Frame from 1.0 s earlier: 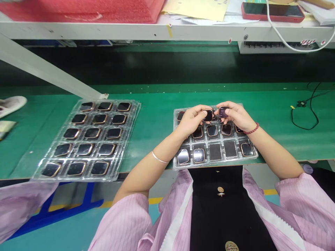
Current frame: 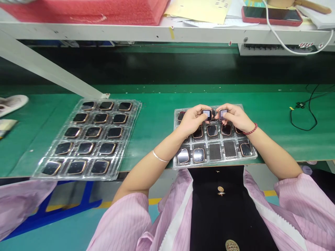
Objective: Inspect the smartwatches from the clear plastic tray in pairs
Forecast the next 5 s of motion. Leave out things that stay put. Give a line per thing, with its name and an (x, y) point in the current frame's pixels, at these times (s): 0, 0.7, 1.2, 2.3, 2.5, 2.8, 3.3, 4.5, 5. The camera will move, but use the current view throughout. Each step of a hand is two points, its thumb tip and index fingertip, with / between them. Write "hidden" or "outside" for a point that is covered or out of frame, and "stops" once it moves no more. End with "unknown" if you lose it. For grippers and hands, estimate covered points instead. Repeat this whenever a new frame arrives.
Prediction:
left hand: (211, 115)/(211, 111) (211, 115)/(211, 111) (210, 116)/(210, 111) (207, 109)/(210, 109) (208, 119)/(210, 107) (208, 115)/(211, 108) (207, 115)/(211, 111) (208, 118)/(209, 109) (207, 119)/(209, 107)

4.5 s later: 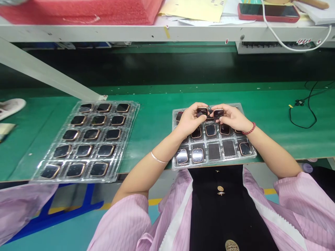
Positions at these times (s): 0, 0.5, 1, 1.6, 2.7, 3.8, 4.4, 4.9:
left hand: (206, 117)/(207, 108) (206, 119)/(207, 107) (206, 118)/(208, 106) (205, 120)/(208, 106) (205, 119)/(209, 107) (210, 115)/(208, 112) (207, 109)/(208, 108) (207, 113)/(208, 105)
right hand: (218, 120)/(211, 111) (219, 120)/(212, 110) (219, 119)/(212, 110) (218, 120)/(211, 111) (218, 118)/(212, 111) (216, 116)/(212, 113) (218, 112)/(217, 111) (219, 114)/(217, 108)

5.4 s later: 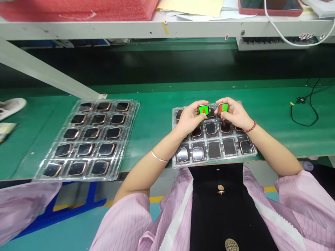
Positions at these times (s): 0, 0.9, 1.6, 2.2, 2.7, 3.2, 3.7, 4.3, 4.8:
square smartwatch with rose-gold case: (204, 109) (204, 110) (203, 110) (202, 109) (201, 105) (191, 97) (203, 105) (206, 111) (206, 111)
square smartwatch with rose-gold case: (223, 108) (224, 109) (223, 108) (221, 108) (223, 103) (231, 96) (224, 104) (223, 109) (223, 110)
left hand: (206, 116)/(208, 103) (204, 116)/(209, 105) (204, 117)/(208, 105) (205, 116)/(207, 102) (206, 113)/(204, 96) (182, 88)/(202, 99) (208, 113)/(206, 98) (208, 116)/(211, 104) (208, 116)/(211, 105)
right hand: (219, 116)/(216, 104) (221, 113)/(218, 108) (220, 113)/(217, 104) (220, 116)/(214, 103) (221, 114)/(219, 95) (238, 88)/(221, 103) (221, 113)/(219, 99) (220, 117)/(217, 107) (220, 117)/(217, 108)

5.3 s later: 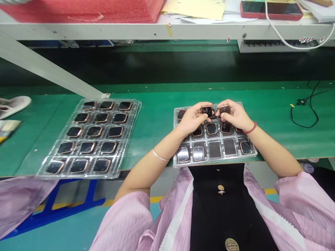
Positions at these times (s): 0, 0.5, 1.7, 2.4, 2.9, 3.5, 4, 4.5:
square smartwatch with rose-gold case: (207, 112) (206, 111) (203, 105) (205, 238) (206, 110) (206, 112) (160, 151) (189, 113)
square smartwatch with rose-gold case: (225, 110) (223, 111) (223, 110) (228, 108) hidden (222, 110) (286, 141) (244, 122)
left hand: (209, 116)/(212, 106) (211, 114)/(211, 107) (209, 113)/(208, 100) unknown
right hand: (220, 117)/(218, 109) (219, 115)/(217, 109) (221, 118)/(218, 110) (234, 99)/(221, 97) unknown

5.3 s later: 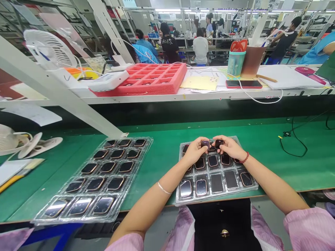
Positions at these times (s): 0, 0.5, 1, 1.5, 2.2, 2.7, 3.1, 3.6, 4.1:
square smartwatch with rose-gold case: (205, 145) (206, 143) (206, 144) (207, 144) (208, 144) (207, 144) (206, 146) (218, 184) (215, 182)
square smartwatch with rose-gold case: (219, 144) (219, 142) (215, 144) (215, 145) (214, 145) (218, 143) (219, 145) (232, 181) (231, 180)
left hand: (209, 148)/(209, 142) (210, 147)/(210, 138) (212, 148)/(212, 138) (213, 150)/(212, 140) (213, 149)/(212, 141) (209, 147)/(209, 139) (209, 147)/(210, 143) (221, 182)/(221, 179) (180, 176)/(180, 167)
right hand: (218, 149)/(213, 140) (218, 148)/(213, 137) (216, 148)/(212, 141) (215, 150)/(212, 144) (215, 150)/(210, 142) (218, 149)/(212, 139) (217, 146)/(215, 143) (236, 178)/(232, 176) (247, 180)/(246, 176)

